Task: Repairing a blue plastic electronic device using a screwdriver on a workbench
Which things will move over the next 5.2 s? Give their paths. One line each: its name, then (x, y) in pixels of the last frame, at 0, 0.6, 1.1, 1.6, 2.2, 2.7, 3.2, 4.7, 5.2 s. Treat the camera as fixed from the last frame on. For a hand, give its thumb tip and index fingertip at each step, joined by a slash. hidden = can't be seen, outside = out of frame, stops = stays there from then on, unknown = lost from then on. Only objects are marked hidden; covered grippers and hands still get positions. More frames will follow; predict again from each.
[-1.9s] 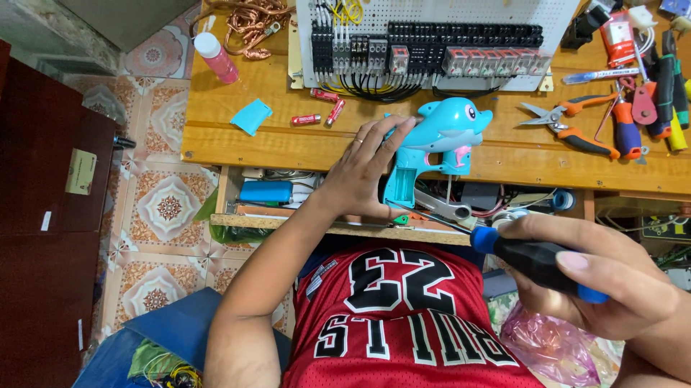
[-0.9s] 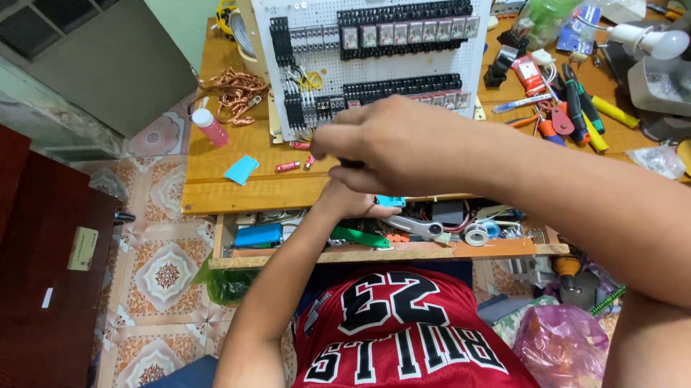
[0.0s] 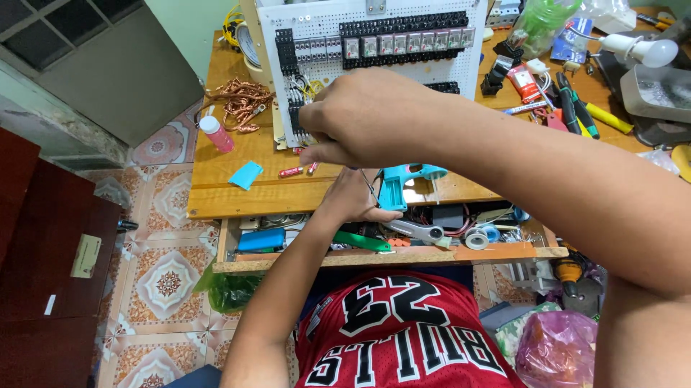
blue dolphin toy bubble gun: (402, 176) (405, 173) (404, 199) (416, 210) (391, 168) (365, 164) stops
screwdriver with blue and black handle: (358, 167) (362, 171) (328, 170) hidden hidden (499, 183) (509, 194) (499, 207) (502, 209)
left hand: (397, 216)/(385, 158) (397, 220)/(387, 163) (384, 206)/(390, 205) (406, 221)/(409, 199) (423, 220)/(409, 224) (430, 190)/(415, 185) (431, 179)/(432, 183) (424, 183)/(420, 185) (421, 175)/(419, 185)
right hand: (310, 158)/(332, 135) (314, 174)/(325, 145) (340, 183)/(316, 162) (339, 204)/(330, 174) (433, 238)/(442, 228) (503, 204)/(505, 174) (522, 214)/(522, 188) (501, 246)/(507, 214) (521, 240)/(513, 226)

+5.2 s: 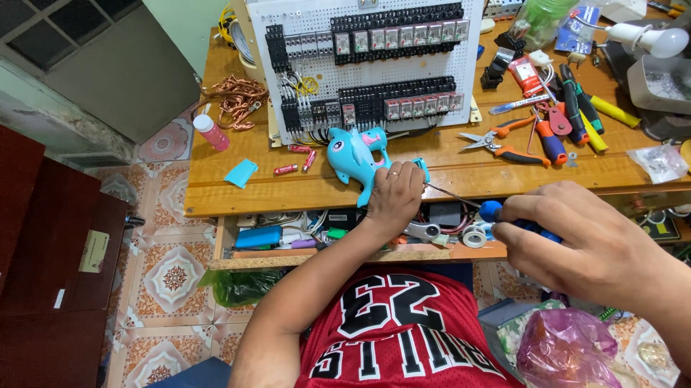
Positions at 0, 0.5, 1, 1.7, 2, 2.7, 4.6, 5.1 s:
screwdriver with blue and black handle: (490, 211) (503, 202) (504, 202) (490, 203) (482, 203) (472, 207) hidden hidden
left hand: (416, 174)/(415, 183) (417, 170)/(416, 185) (421, 182)/(418, 181) (420, 177)/(416, 184) (418, 178)/(417, 184) (420, 174)/(416, 182) (473, 165)/(470, 168) (468, 161)/(470, 164)
right hand: (509, 244)/(501, 228) (523, 229)/(522, 218) (530, 226)/(524, 218) (510, 238)/(501, 216) (496, 231)/(487, 215) (492, 238)/(476, 227) unknown

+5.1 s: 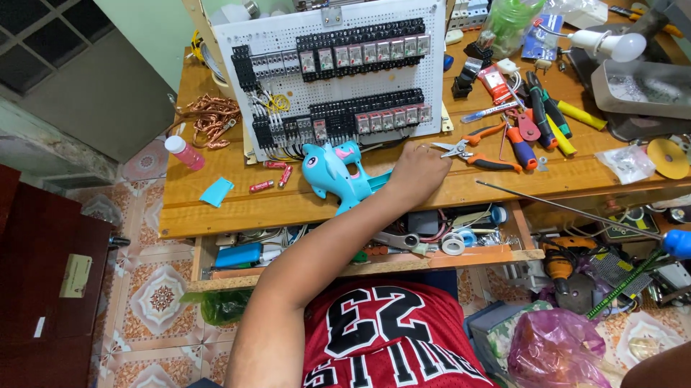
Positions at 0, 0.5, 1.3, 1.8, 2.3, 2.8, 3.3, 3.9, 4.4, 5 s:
blue dolphin toy bubble gun: (340, 178) (340, 178) (335, 173) (337, 173) (336, 170) (337, 169) stops
screwdriver with blue and black handle: hidden (594, 221) (494, 184) (473, 195) (427, 165) (413, 130) (428, 147) (427, 141) (431, 140) hidden
left hand: (439, 165)/(441, 168) (382, 149)/(390, 137) (400, 193)/(392, 164) (399, 192)/(394, 163) (400, 196)/(391, 162) (403, 196)/(390, 163) (402, 195)/(389, 164) (402, 195)/(389, 164) (401, 195)/(393, 161) (403, 188)/(396, 163)

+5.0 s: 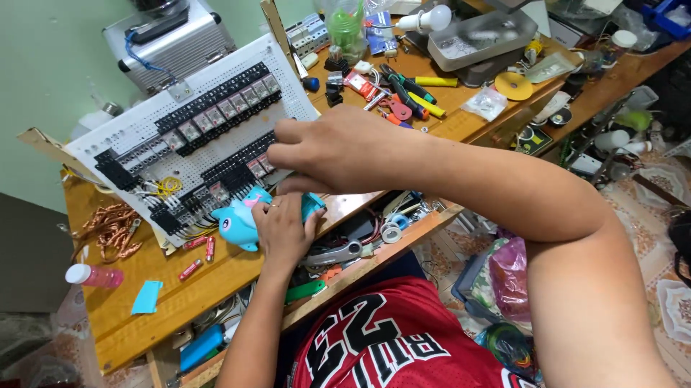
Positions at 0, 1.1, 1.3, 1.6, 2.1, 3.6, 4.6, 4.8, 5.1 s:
screwdriver with blue and black handle: hidden (291, 168) (292, 166) (292, 169) (293, 162) (289, 171) (292, 169) (289, 180) (287, 195)
left hand: (320, 211)/(302, 193) (318, 208)/(300, 183) (319, 209)/(300, 182) (319, 208)/(300, 183) (319, 209)/(300, 189) (294, 202)/(310, 177) (291, 203)/(306, 178) stops
right hand: (289, 184)/(286, 162) (291, 177)/(277, 155) (287, 168)/(282, 152) (288, 169)/(274, 155) (288, 166)/(274, 147) (298, 172)/(274, 151) (293, 166)/(278, 152) (296, 183)/(283, 168) (294, 198)/(278, 189)

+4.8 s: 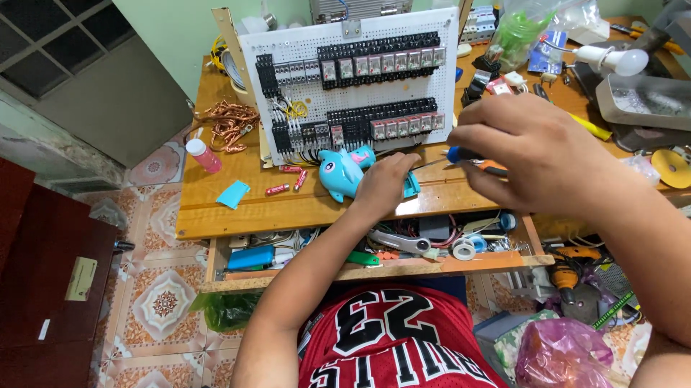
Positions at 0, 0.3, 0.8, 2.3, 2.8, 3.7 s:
screwdriver with blue and black handle: (455, 155) (445, 168) (452, 159) (450, 161) (484, 159) (551, 153)
left hand: (393, 175)/(417, 159) (396, 176)/(418, 157) (393, 178)/(419, 159) (407, 186)/(418, 163) (406, 174)/(412, 178) (444, 185)/(439, 178)
right hand: (459, 161)/(457, 142) (449, 174)/(442, 159) (448, 161)/(449, 138) (461, 158)/(460, 153) (500, 163)/(505, 147) (553, 164)/(567, 163)

